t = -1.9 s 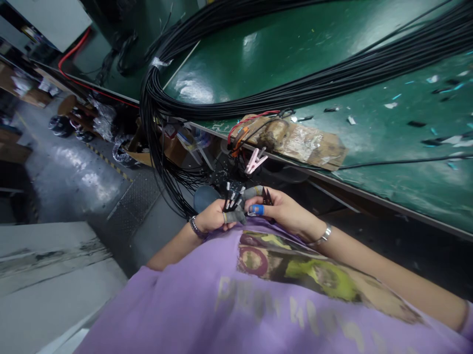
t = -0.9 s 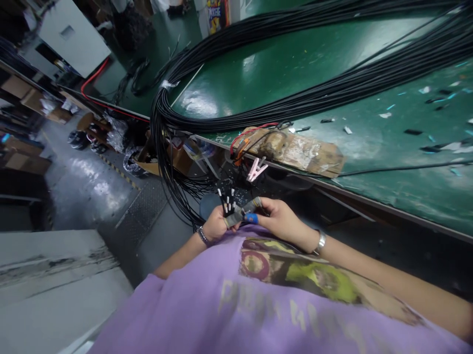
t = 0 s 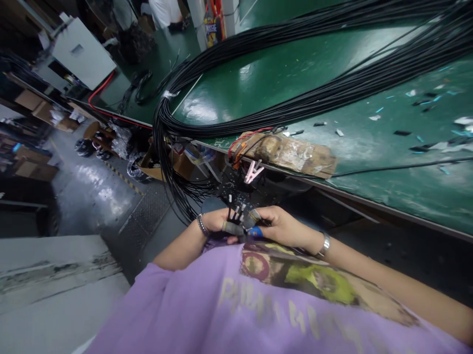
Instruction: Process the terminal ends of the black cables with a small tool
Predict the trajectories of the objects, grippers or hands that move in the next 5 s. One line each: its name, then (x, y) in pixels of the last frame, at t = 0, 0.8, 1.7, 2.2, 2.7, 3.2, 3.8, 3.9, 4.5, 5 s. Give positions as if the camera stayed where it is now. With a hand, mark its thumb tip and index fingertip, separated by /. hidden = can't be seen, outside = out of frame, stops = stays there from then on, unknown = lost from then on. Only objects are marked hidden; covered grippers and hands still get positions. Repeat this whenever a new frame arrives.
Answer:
bunch of black cables with white-tipped ends: (236, 213) (234, 211) (236, 210) (237, 224) (223, 212) (230, 217) (224, 191) (225, 191) (231, 191) (229, 209)
small black hand tool: hidden hidden hidden hidden hidden hidden (266, 191) (264, 190) (262, 184) (270, 201)
left hand: (243, 236)/(239, 238) (238, 210)/(232, 217) (243, 231)/(238, 238) (246, 231)/(237, 231) (239, 221)/(230, 226) (245, 235)/(233, 229) (243, 195)/(238, 193) (243, 194)/(239, 194) (245, 192)/(241, 195) (238, 209)/(240, 211)
right hand: (245, 236)/(248, 234) (247, 223)/(256, 225) (262, 226)/(260, 230) (245, 213)/(265, 224) (255, 207)/(251, 209) (244, 223)/(253, 228) (257, 169)/(254, 185) (258, 168)/(252, 183) (255, 164)/(251, 179) (259, 184)/(256, 198)

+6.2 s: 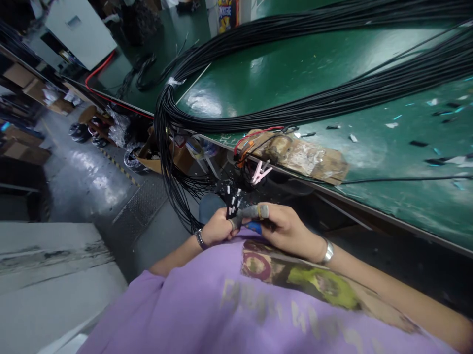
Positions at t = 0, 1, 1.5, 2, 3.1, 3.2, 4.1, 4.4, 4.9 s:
small black hand tool: hidden hidden hidden (250, 215) (255, 211) (259, 210) (258, 209) (254, 211) hidden
left hand: (253, 217)/(238, 228) (247, 213)/(239, 217) (249, 210)/(241, 214) (247, 210)/(234, 218) (258, 236)/(246, 234) (257, 230)/(245, 230) (258, 224)/(247, 228) (260, 216)/(240, 221) (255, 222)/(243, 222)
right hand: (253, 219)/(245, 221) (254, 216)/(251, 222) (253, 215)/(252, 222) (252, 222)/(251, 230) (247, 218)/(255, 223) (256, 212)/(254, 220) (253, 219)/(251, 216) (252, 213)/(251, 210) (257, 212)/(254, 212)

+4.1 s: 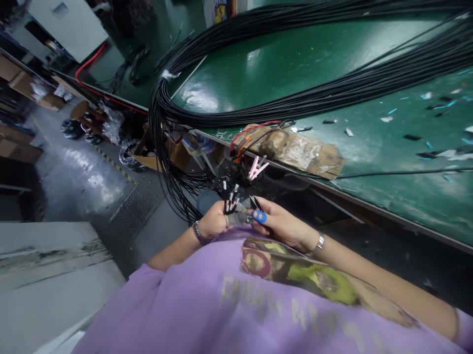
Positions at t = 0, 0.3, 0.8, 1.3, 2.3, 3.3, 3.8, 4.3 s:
bunch of black cables with white-tipped ends: (231, 201) (228, 198) (229, 200) (237, 212) (232, 201) (237, 203) (221, 192) (228, 198)
small black hand tool: (255, 205) (251, 207) hidden hidden hidden (262, 230) (266, 209) (260, 206)
left hand: (255, 220)/(244, 224) (256, 211)/(237, 216) (252, 218)/(240, 218) (241, 220)/(236, 225) (254, 226)/(235, 227) (254, 220)/(243, 220) (243, 201)/(228, 214) (250, 212)/(234, 220)
right hand: (249, 215)/(248, 212) (249, 208)/(248, 206) (254, 207)/(251, 208) (260, 211)/(268, 215) (254, 218)/(265, 219) (266, 220)/(254, 223) (267, 205)/(266, 207) (246, 210)/(250, 201)

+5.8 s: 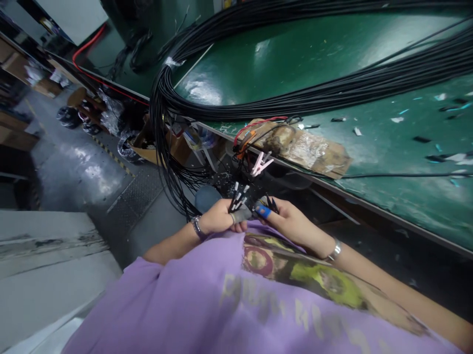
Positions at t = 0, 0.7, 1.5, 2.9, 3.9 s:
bunch of black cables with white-tipped ends: (237, 201) (241, 226) (243, 230) (236, 211) (237, 207)
left hand: (256, 217)/(244, 224) (244, 222)/(233, 225) (246, 222)/(240, 222) (246, 214)/(235, 220) (250, 216)/(235, 219)
right hand: (252, 209)/(262, 216) (270, 215)/(274, 220) (267, 213)/(274, 220) (264, 205)/(270, 213) (253, 219)/(268, 222)

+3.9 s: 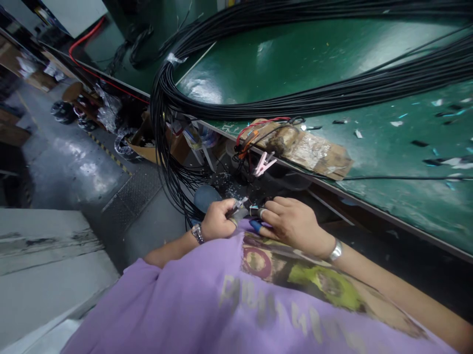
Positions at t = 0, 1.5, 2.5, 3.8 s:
left hand: (251, 217)/(236, 220) (253, 219)/(242, 221) (258, 228)/(245, 226) (259, 215)/(241, 216)
right hand: (254, 219)/(268, 223) (257, 220)/(266, 222) (257, 198)/(260, 205) (254, 214)/(257, 220)

